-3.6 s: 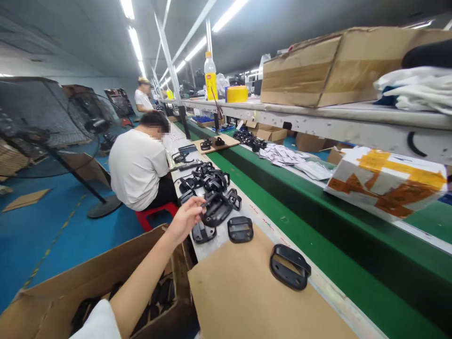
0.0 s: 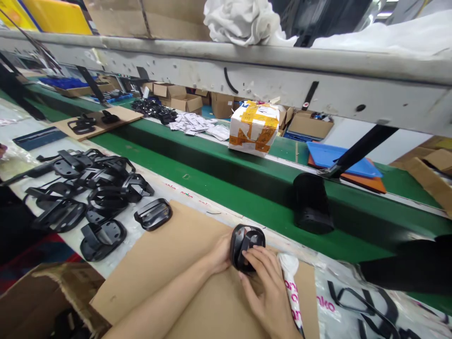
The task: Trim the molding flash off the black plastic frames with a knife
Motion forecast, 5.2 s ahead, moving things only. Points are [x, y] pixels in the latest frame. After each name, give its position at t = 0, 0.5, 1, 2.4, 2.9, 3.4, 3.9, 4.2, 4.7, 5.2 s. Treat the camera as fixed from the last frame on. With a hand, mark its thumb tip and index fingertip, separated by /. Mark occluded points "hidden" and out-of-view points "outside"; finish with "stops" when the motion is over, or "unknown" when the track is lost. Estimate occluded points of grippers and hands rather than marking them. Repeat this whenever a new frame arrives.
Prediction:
black plastic oval frame: [247, 247] [246, 243] [248, 256] [255, 273] [259, 276] [256, 276] [252, 273] [247, 275] [253, 286] [257, 298]
black U-shaped plastic handle: [244, 256] [242, 255] [234, 256] [239, 271] [238, 270] [236, 269] [235, 268] [233, 274] [234, 280] [236, 293]
left hand: [244, 231]/[248, 234] [241, 229]/[245, 238] [247, 241]/[248, 242] [254, 246]/[252, 256] [249, 238]/[248, 255] [249, 240]/[247, 255] [250, 238]/[255, 252] [253, 246]/[256, 257] [256, 256]/[260, 262] [255, 271]/[260, 267]
right hand: [246, 273]/[244, 255] [253, 268]/[246, 263] [262, 262]/[260, 257] [270, 260]/[272, 265] [266, 264]/[263, 250] [263, 263]/[259, 249] [266, 258]/[263, 252] [262, 261]/[259, 251] [271, 266]/[259, 254] [274, 265]/[260, 259]

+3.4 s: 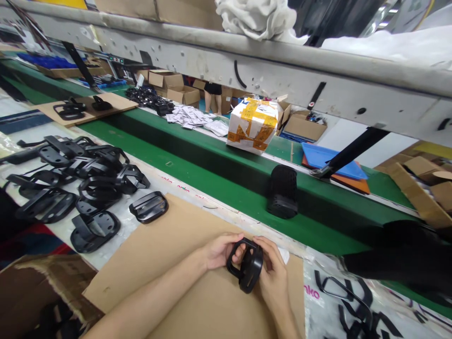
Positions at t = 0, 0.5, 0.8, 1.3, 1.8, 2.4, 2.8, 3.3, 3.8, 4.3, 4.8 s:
black plastic oval frame: [250, 266] [247, 264] [242, 266] [248, 276] [251, 286] [246, 261] [257, 267] [247, 264] [253, 264] [251, 245] [242, 234]
black U-shaped plastic handle: [232, 261] [231, 259] [229, 265] [230, 270] [232, 282] [231, 258] [240, 263] [233, 260] [236, 264] [237, 243] [229, 237]
left hand: [245, 233]/[242, 248] [246, 231]/[250, 245] [249, 239]/[251, 249] [251, 248]/[254, 254] [251, 262]/[254, 259] [248, 233]/[247, 241] [251, 238]/[254, 246] [247, 233]/[246, 241] [249, 235]/[250, 245] [241, 225]/[242, 228] [235, 217]/[236, 222]
right hand: [257, 255]/[254, 242] [260, 250]/[257, 244] [256, 253]/[254, 244] [265, 258]/[254, 246] [268, 257]/[254, 252] [259, 250]/[265, 252] [268, 250]/[269, 251] [264, 252]/[264, 253] [266, 251]/[267, 252] [260, 256]/[259, 251] [242, 261]/[234, 250]

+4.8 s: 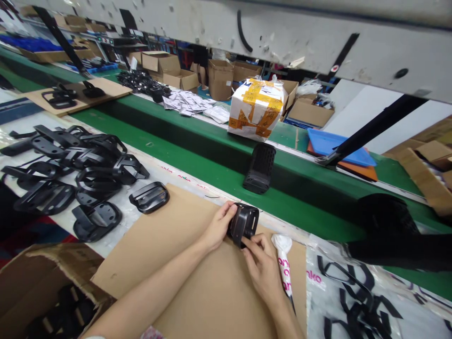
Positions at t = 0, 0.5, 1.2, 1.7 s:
left hand: [238, 206]/[239, 211] [238, 204]/[241, 216] [232, 201]/[232, 213] [232, 201]/[230, 215]
right hand: [246, 248]/[237, 239] [240, 252]/[235, 248] [246, 249]/[237, 243] [248, 246]/[240, 240]

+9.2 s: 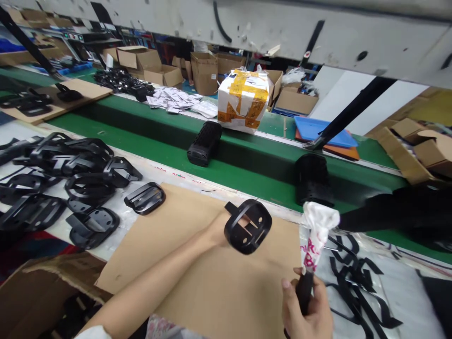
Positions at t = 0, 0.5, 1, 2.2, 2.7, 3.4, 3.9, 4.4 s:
black plastic oval frame: hidden [260, 235] [264, 251] [252, 216] [253, 219] [252, 216] [252, 214] hidden
black U-shaped plastic handle: hidden [243, 214] [252, 238] [241, 209] [241, 214] [241, 212] [240, 210] hidden
hammer with white-wrapped head and black grip: [310, 260] [291, 243] [291, 254] hidden [275, 257] [257, 258] [285, 259] [281, 266]
right hand: [284, 275]/[293, 270] [265, 265]/[267, 255] [272, 262]/[271, 268] unknown

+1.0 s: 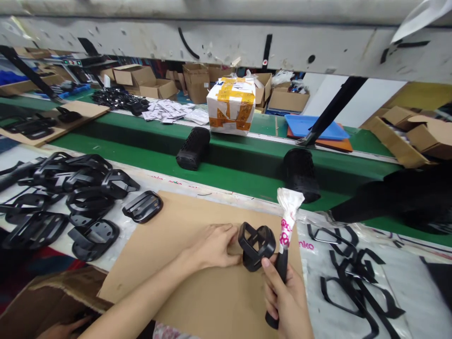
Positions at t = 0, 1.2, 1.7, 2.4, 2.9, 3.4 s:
black plastic oval frame: [258, 249] [248, 216] [250, 219] [248, 216] [248, 214] hidden
black U-shaped plastic handle: [246, 237] [237, 210] [237, 215] [237, 214] [237, 212] hidden
hammer with white-wrapped head and black grip: [284, 249] hidden [272, 255] [254, 257] [281, 256] [280, 264]
left hand: [239, 256]/[234, 244] [231, 210]/[226, 212] stops

